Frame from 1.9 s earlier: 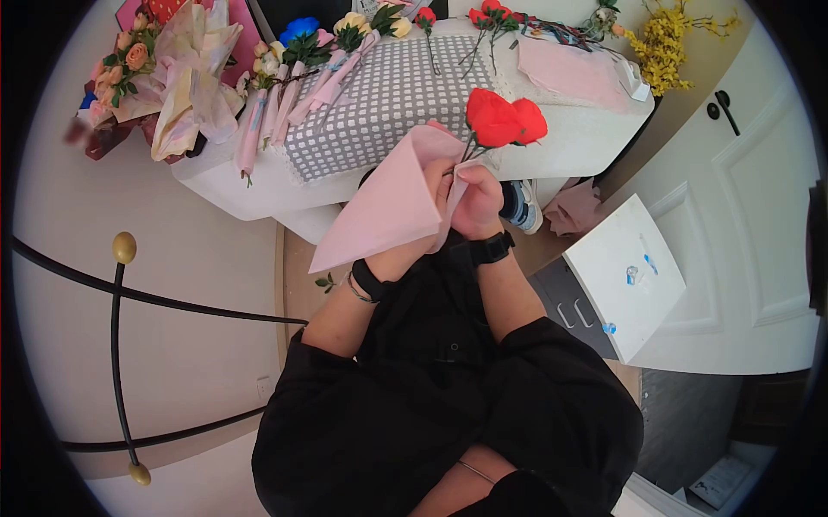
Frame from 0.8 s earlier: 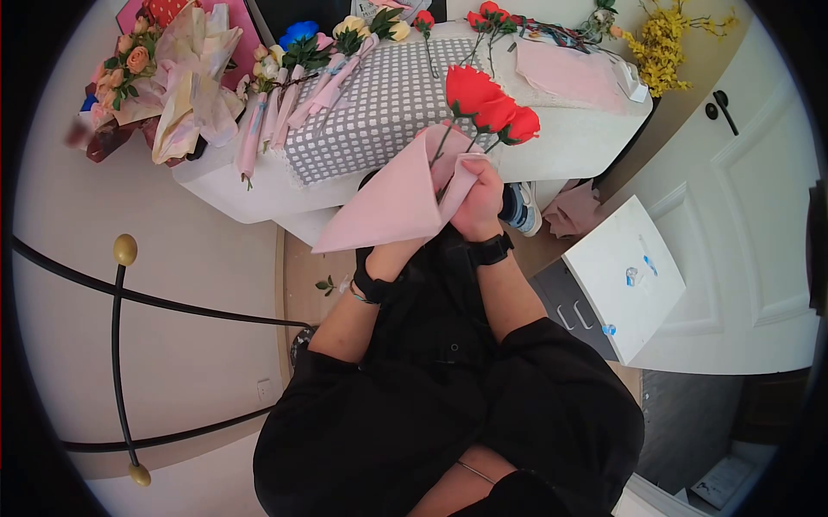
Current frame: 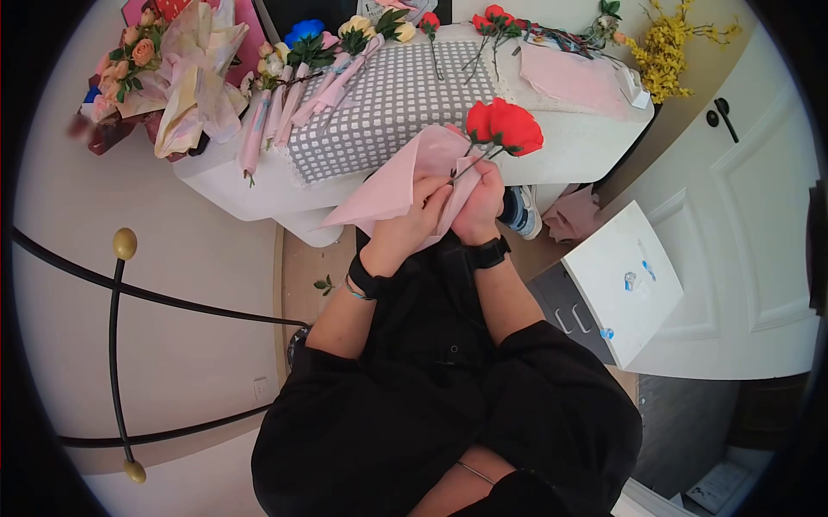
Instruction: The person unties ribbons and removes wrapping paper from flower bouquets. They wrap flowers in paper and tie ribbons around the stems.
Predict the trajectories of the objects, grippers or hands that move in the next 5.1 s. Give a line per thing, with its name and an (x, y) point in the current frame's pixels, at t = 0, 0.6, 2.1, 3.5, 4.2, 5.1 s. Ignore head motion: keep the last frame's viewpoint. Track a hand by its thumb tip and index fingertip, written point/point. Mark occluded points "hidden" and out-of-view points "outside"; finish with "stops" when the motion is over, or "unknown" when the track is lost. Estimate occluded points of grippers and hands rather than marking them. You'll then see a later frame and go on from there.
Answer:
bunch of red roses: (494, 134) (481, 126) (469, 123) (477, 136) (466, 115) (478, 128)
pink wrapping paper sheet: (399, 185) (377, 192) (363, 184) (372, 185) (383, 172) (390, 168)
left hand: (445, 191)/(446, 181) (437, 178)/(439, 174) (446, 189)/(443, 188) (436, 193)/(438, 189) (437, 174)/(433, 171) (452, 183)/(446, 170)
right hand: (479, 157)/(450, 128) (459, 162)/(446, 134) (458, 176)/(440, 141) (475, 170)/(450, 131) (471, 135)/(441, 123) (460, 158)/(458, 152)

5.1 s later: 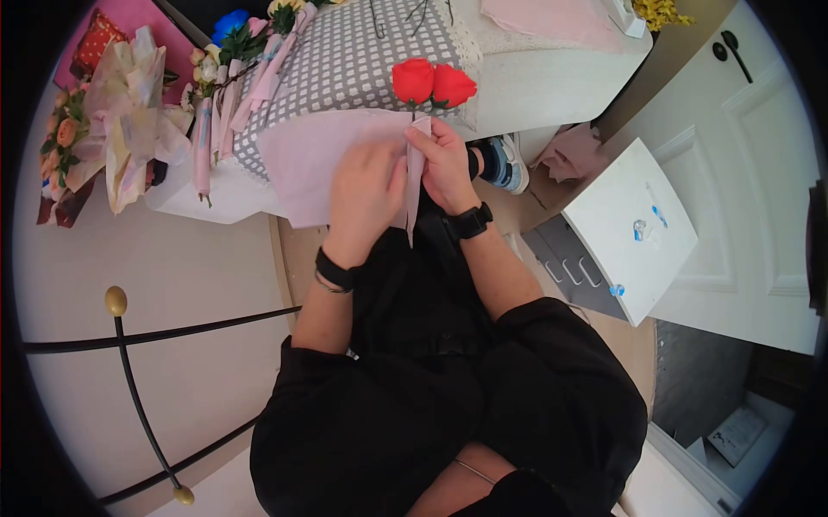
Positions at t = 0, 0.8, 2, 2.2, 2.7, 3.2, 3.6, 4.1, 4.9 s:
bunch of red roses: (427, 90) (428, 135) outside outside outside outside (219, 95) (354, 100) (350, 83)
pink wrapping paper sheet: (330, 163) (407, 263) hidden hidden hidden (377, 120) (345, 260) (393, 257) (364, 203)
single red rose: hidden (529, 172) (529, 172) (529, 172) (528, 173) (521, 158) (555, 148) (472, 204) (398, 72)
left hand: (405, 165)/(395, 151) (417, 182)/(412, 158) outside outside outside outside/(340, 3) (291, 173)/(286, 165) (401, 177)/(399, 166) (373, 133)/(374, 131)
right hand: (413, 130)/(409, 122) (416, 186)/(418, 152) (520, 184)/(522, 187) (529, 170)/(533, 173) (526, 173)/(535, 177) (515, 168)/(513, 171) (546, 167)/(545, 167) (465, 268)/(454, 257) (398, 122)/(383, 114)

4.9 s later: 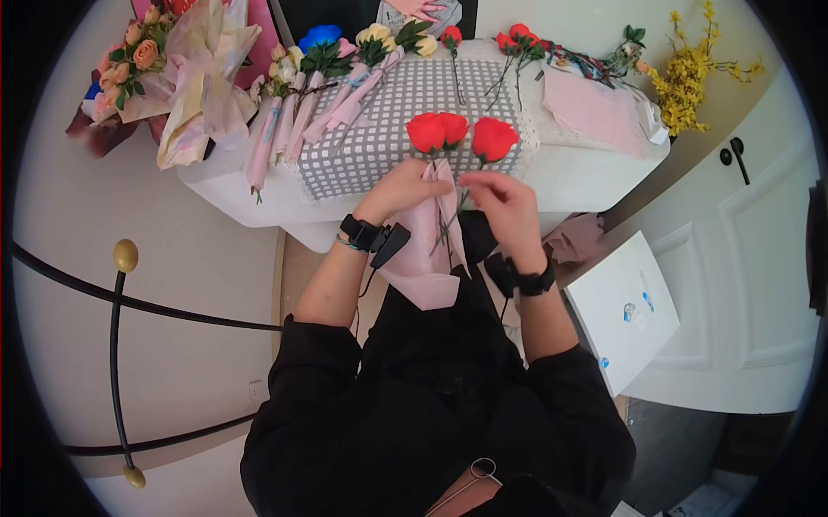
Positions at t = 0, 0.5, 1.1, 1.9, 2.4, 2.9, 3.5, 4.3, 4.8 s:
bunch of red roses: (436, 138) (440, 130) (440, 121) (449, 110) (510, 67) (510, 53) (524, 92) stops
pink wrapping paper sheet: (420, 246) (423, 241) (425, 229) (420, 210) (435, 148) (453, 137) (448, 77) (421, 81) (422, 87)
single red rose: (490, 146) (465, 121) hidden hidden hidden hidden hidden hidden hidden
left hand: (445, 188)/(443, 186) (451, 182)/(450, 187) (444, 169)/(442, 174) (450, 157)/(457, 156) (481, 94)/(483, 63) (482, 87)/(470, 89) (479, 118)/(473, 122) (484, 119)/(473, 118) (482, 108)/(476, 110)
right hand: (478, 186)/(468, 176) (464, 160)/(464, 155) (446, 152)/(454, 143) (459, 172)/(465, 158) (470, 111)/(484, 108) (481, 107)/(495, 107) (499, 111)/(504, 116) stops

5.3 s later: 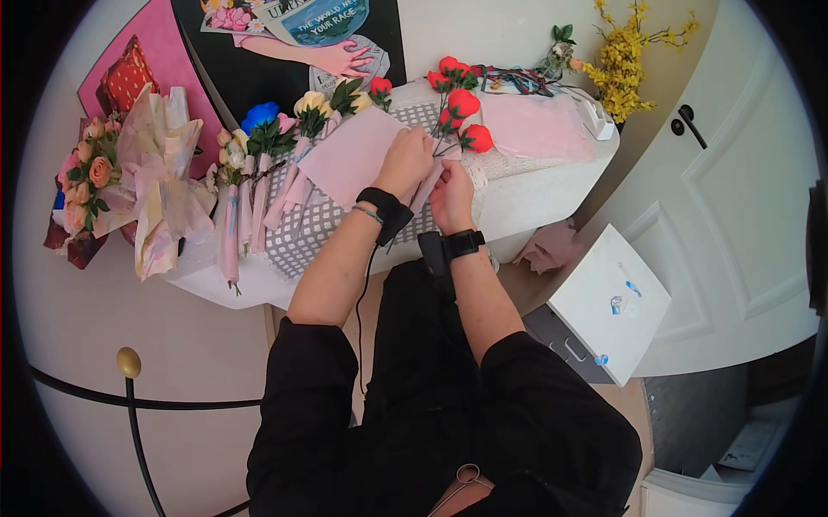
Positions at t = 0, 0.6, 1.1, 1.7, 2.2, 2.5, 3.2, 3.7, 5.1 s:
bunch of red roses: (459, 128) (461, 124) (475, 123) (466, 199) (461, 201) (472, 205) (479, 200) (462, 196) (474, 179)
pink wrapping paper sheet: (360, 158) (365, 158) (385, 160) (379, 227) (372, 233) (371, 228) (368, 244) (366, 250) (375, 242)
left hand: (428, 140)/(422, 141) (432, 158)/(424, 159) (439, 175)/(438, 170) (436, 259)/(436, 259) (427, 260)/(430, 254) (429, 259)/(432, 254) (437, 260)/(436, 253) (429, 257)/(428, 252) (431, 260)/(432, 250)
right hand: (447, 161)/(439, 160) (451, 161)/(444, 157) (458, 175)/(455, 161) (469, 244)/(450, 237) (456, 240)/(438, 239) (450, 245)/(441, 233) (443, 254)/(437, 240) (440, 259)/(427, 243) (449, 235)/(436, 236)

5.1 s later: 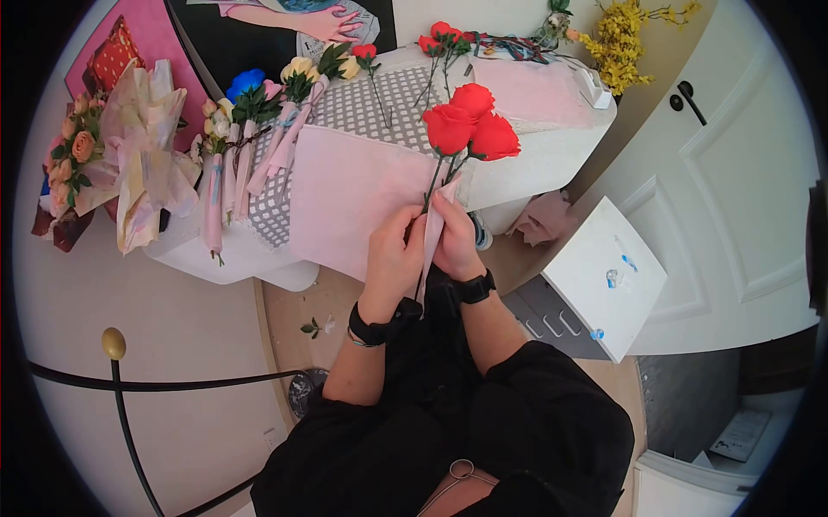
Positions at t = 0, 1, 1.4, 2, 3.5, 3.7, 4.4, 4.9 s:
bunch of red roses: (466, 133) (464, 151) (472, 154) (465, 155) (511, 160) (520, 168) (516, 163) (506, 168)
pink wrapping paper sheet: (360, 200) (365, 197) (357, 205) (368, 189) (378, 153) (388, 150) (402, 176) (392, 175)
left hand: (419, 218)/(421, 208) (421, 227)/(421, 221) (420, 219)/(422, 214) (418, 219)/(420, 216) (381, 249)/(374, 251) (377, 252)/(370, 251) (362, 249)/(371, 241) (421, 217)/(422, 197)
right hand: (439, 192)/(425, 194) (440, 198)/(441, 184) (441, 190)/(434, 186) (448, 203)/(431, 198) (489, 168)/(475, 150) (493, 170)/(480, 154) (497, 172)/(480, 153) (476, 177)/(459, 166)

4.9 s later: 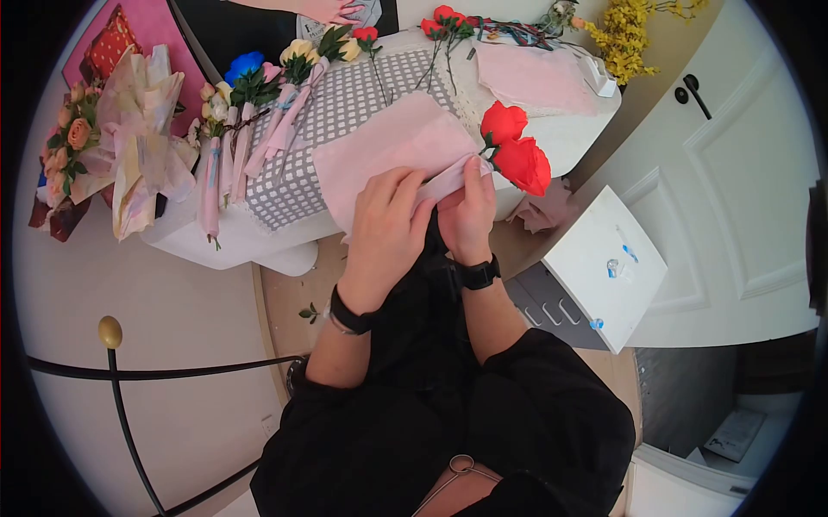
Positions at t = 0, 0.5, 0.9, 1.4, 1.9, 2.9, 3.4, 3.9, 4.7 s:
bunch of red roses: (510, 150) (526, 157) (523, 166) (529, 186) (529, 165) (552, 177) (545, 188) (542, 176) (545, 181)
pink wrapping paper sheet: (392, 155) (404, 144) (390, 139) (407, 139) (401, 132) (432, 123) (428, 119) (418, 124) (420, 139)
left hand: (421, 198)/(423, 177) (445, 195)/(448, 187) (429, 193)/(431, 176) (435, 203)/(443, 180) (432, 202)/(427, 193) (380, 200)/(377, 195) (462, 203)/(467, 182) (457, 197)/(463, 182) (455, 204)/(461, 184)
right hand: (478, 159)/(461, 147) (478, 164)/(467, 158) (483, 153)/(448, 139) (472, 166)/(448, 156) (480, 155)/(463, 146) (518, 152)/(495, 130) (506, 159)/(486, 144) (506, 154)/(471, 138) (515, 154)/(477, 143)

